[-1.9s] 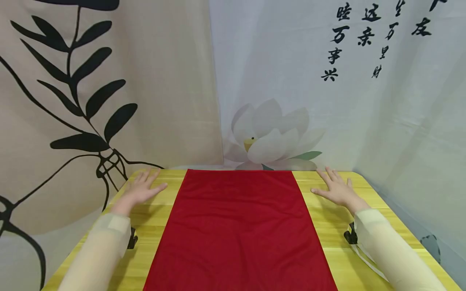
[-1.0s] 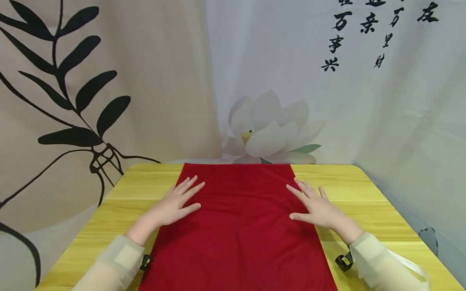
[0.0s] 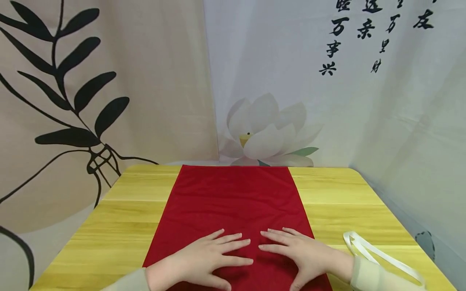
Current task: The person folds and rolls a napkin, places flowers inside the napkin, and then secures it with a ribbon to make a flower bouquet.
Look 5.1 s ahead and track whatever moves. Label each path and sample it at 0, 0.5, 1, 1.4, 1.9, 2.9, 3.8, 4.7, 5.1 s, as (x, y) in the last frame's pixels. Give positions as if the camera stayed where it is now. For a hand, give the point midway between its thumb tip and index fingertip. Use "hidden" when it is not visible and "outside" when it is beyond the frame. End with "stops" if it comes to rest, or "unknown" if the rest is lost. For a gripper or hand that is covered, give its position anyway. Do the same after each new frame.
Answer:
left hand: (237, 275) (242, 288) (244, 290) (237, 290) outside (225, 289) (225, 290) (224, 290) (219, 286)
right hand: (269, 270) (273, 278) (273, 283) (282, 289) outside (295, 272) (298, 250) (289, 235) (288, 226)

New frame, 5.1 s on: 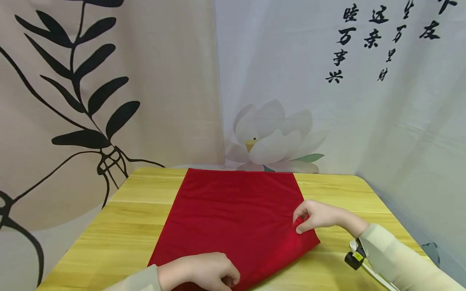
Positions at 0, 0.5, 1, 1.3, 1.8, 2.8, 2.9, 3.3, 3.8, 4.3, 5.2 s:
red cloth napkin: (236, 224) (235, 223) (234, 223) (234, 222) (232, 221) (229, 220) (229, 220) (228, 220) (228, 220) (227, 219) (222, 218)
left hand: (224, 290) (223, 289) (221, 287) (220, 285) (216, 279) (205, 262) (203, 260) (200, 256) (200, 252) (199, 247) (193, 240)
right hand: (294, 232) (293, 222) (287, 215) (282, 210) (273, 203) (259, 191) (258, 190) (256, 187) (256, 184) (252, 179) (241, 173)

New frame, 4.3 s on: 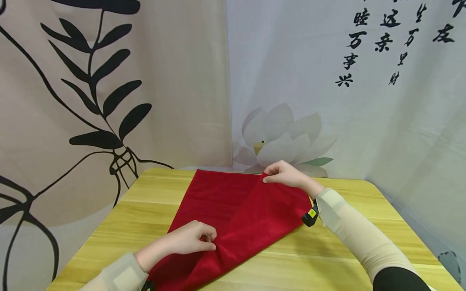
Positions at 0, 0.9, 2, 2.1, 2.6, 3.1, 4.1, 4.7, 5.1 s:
red cloth napkin: (234, 221) (230, 220) (222, 219) (222, 219) (221, 217) (220, 215) (217, 213) stops
left hand: (207, 247) (202, 240) (194, 232) (193, 231) (189, 228) (187, 228) (184, 224) (183, 224) (179, 222)
right hand: (260, 181) (250, 175) (238, 171) (237, 170) (233, 168) (229, 168) (223, 166) (219, 165) (216, 164)

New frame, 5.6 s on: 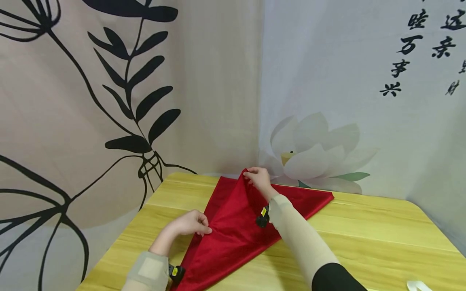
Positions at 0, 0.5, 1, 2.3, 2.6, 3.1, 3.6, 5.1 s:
left hand: (203, 231) (200, 230) (200, 230) (196, 228) (195, 228) (194, 227) (193, 227) (199, 234)
right hand: (240, 172) (237, 173) (236, 174) (227, 180) (225, 179) (223, 181) (223, 181) (247, 216)

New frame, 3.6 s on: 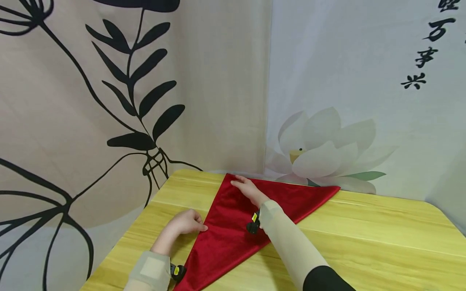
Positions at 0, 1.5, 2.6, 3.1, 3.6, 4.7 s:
left hand: (197, 227) (204, 234) (193, 275) (191, 266) (192, 255) (189, 252)
right hand: (229, 179) (253, 217) (254, 238) (192, 286) (190, 283) outside

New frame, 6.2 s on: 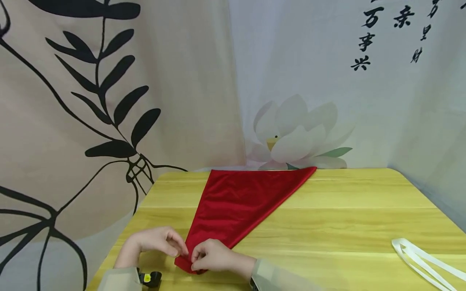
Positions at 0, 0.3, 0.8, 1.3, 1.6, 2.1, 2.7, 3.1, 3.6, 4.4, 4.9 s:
left hand: (178, 253) (180, 255) (179, 254) (183, 250) (186, 250) (191, 251) (186, 253) (187, 254) (187, 257) (189, 249) (199, 238)
right hand: (188, 268) (190, 262) (191, 260) (191, 246) (193, 241) (202, 248) (204, 254) (205, 257) (206, 258) (207, 259) (207, 262)

